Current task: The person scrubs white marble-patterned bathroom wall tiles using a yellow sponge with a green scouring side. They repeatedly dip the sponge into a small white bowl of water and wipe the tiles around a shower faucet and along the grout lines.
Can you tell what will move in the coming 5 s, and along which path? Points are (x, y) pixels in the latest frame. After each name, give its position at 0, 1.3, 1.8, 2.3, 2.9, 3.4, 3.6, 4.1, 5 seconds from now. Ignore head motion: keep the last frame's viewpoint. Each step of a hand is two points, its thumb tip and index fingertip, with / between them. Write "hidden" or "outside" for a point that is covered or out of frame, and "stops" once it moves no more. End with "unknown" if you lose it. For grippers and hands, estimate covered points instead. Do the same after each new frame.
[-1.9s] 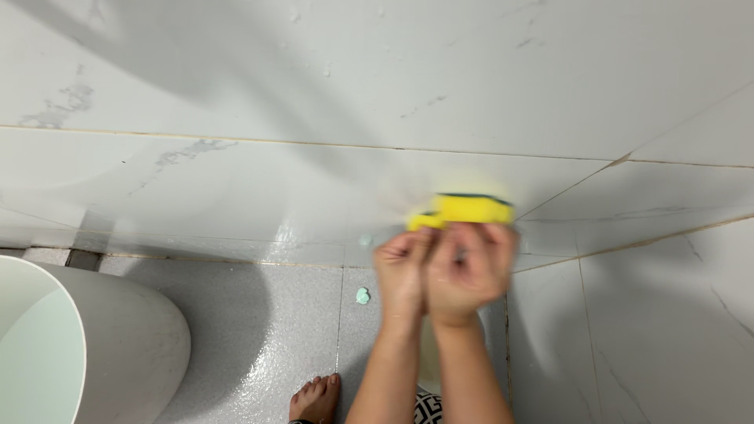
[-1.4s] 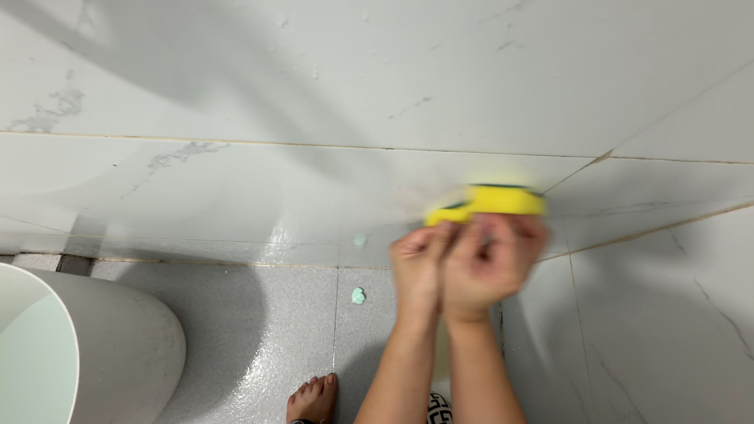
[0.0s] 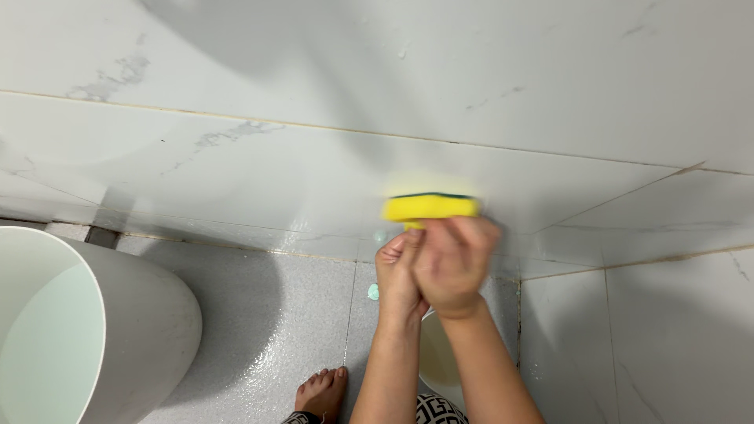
yellow sponge with green scouring side: (430, 208) (429, 261) (439, 253) (417, 257) (430, 246) (403, 257) (403, 253) (393, 251) (368, 230)
left hand: (418, 225)/(432, 226) (418, 259)/(414, 268) (422, 251)/(418, 258) (407, 255)/(402, 260) (409, 245)/(407, 249) (395, 259)/(391, 260) (390, 256)/(389, 261) (373, 251)/(373, 255) (346, 233)/(347, 234)
right hand: (434, 221)/(434, 216) (437, 264)/(437, 258) (447, 258)/(449, 250) (420, 256)/(420, 249) (438, 250)/(436, 243) (411, 256)/(409, 248) (409, 255)/(407, 250) (404, 256)/(399, 248) (384, 240)/(379, 232)

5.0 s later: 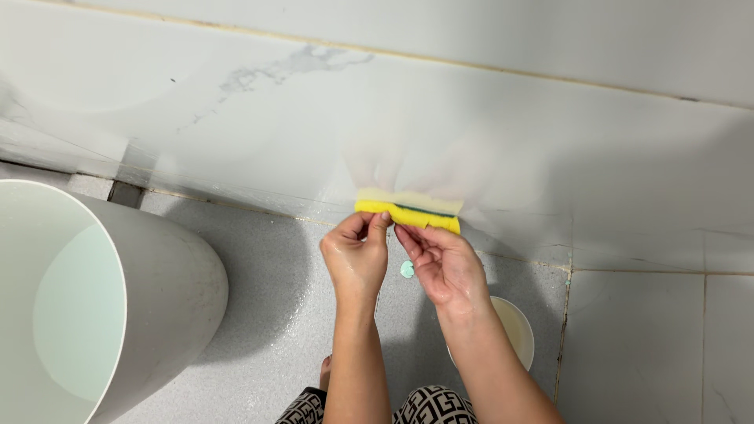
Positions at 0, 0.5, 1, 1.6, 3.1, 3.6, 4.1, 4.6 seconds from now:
yellow sponge with green scouring side: (408, 216) (389, 234) (389, 239) (386, 230) (488, 226) (489, 255) (487, 256) (545, 276)
left hand: (384, 216)/(385, 217) (377, 235)/(376, 239) (378, 239)/(376, 239) (372, 231)/(371, 233) (475, 230)/(476, 230) (476, 255)/(475, 257) (474, 256)/(471, 261) (490, 286)/(489, 285)
right hand: (423, 228)/(418, 219) (397, 237)/(393, 230) (398, 242)/(393, 235) (397, 235)/(391, 228) (507, 234)/(511, 231) (492, 258)/(492, 252) (494, 259)/(491, 253) (562, 275)/(556, 267)

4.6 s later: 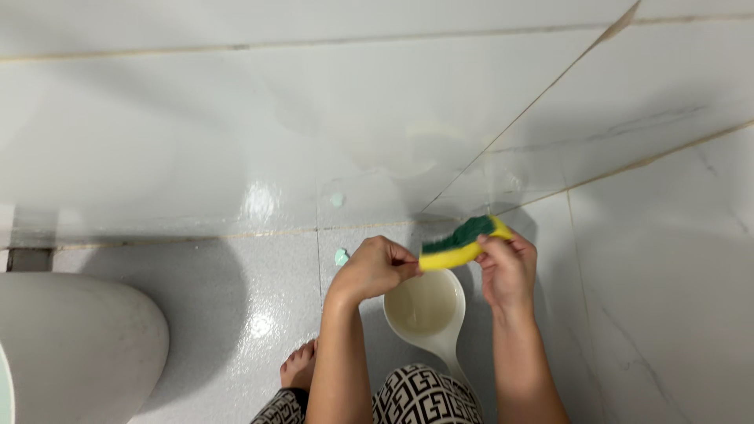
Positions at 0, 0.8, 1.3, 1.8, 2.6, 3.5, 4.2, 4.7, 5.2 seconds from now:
yellow sponge with green scouring side: (463, 243) (431, 284) (441, 279) (435, 285) hidden (436, 283) (434, 290) (418, 272) (442, 294)
left hand: (415, 267)/(417, 266) (408, 262)/(411, 262) (412, 273)/(419, 274) (416, 283)/(425, 285) (416, 292)/(414, 264) (395, 261)/(421, 262) (408, 273)/(439, 263) (397, 268)/(411, 262) (396, 268)/(410, 263)
right hand: (478, 238)/(472, 232) (434, 286)/(430, 265) (441, 263)/(435, 261) (451, 248)/(440, 276) (406, 310)/(409, 272) (426, 274)/(424, 259) (449, 242)/(437, 280) (415, 306)/(417, 264) (424, 285)/(419, 270)

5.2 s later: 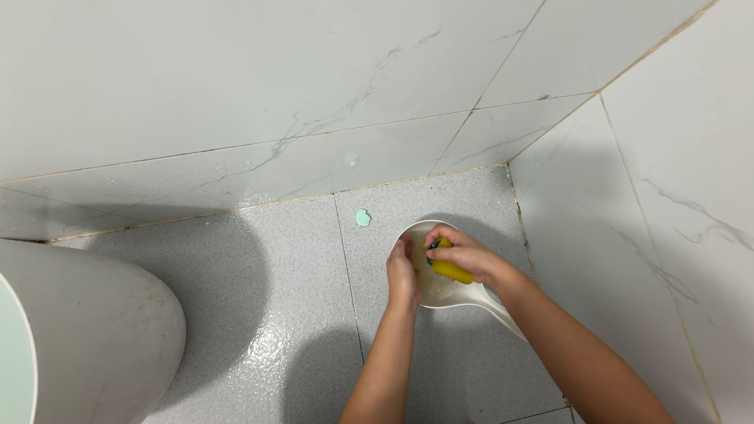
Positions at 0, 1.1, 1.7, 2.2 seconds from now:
yellow sponge with green scouring side: (448, 263) hidden (437, 223) (258, 293)
left hand: (399, 244)/(412, 237) (413, 238)/(433, 235) (399, 227)/(425, 230) (240, 306)/(230, 293)
right hand: (430, 255)/(423, 241) (415, 227)/(415, 253) (437, 214)/(431, 195) (259, 274)/(246, 253)

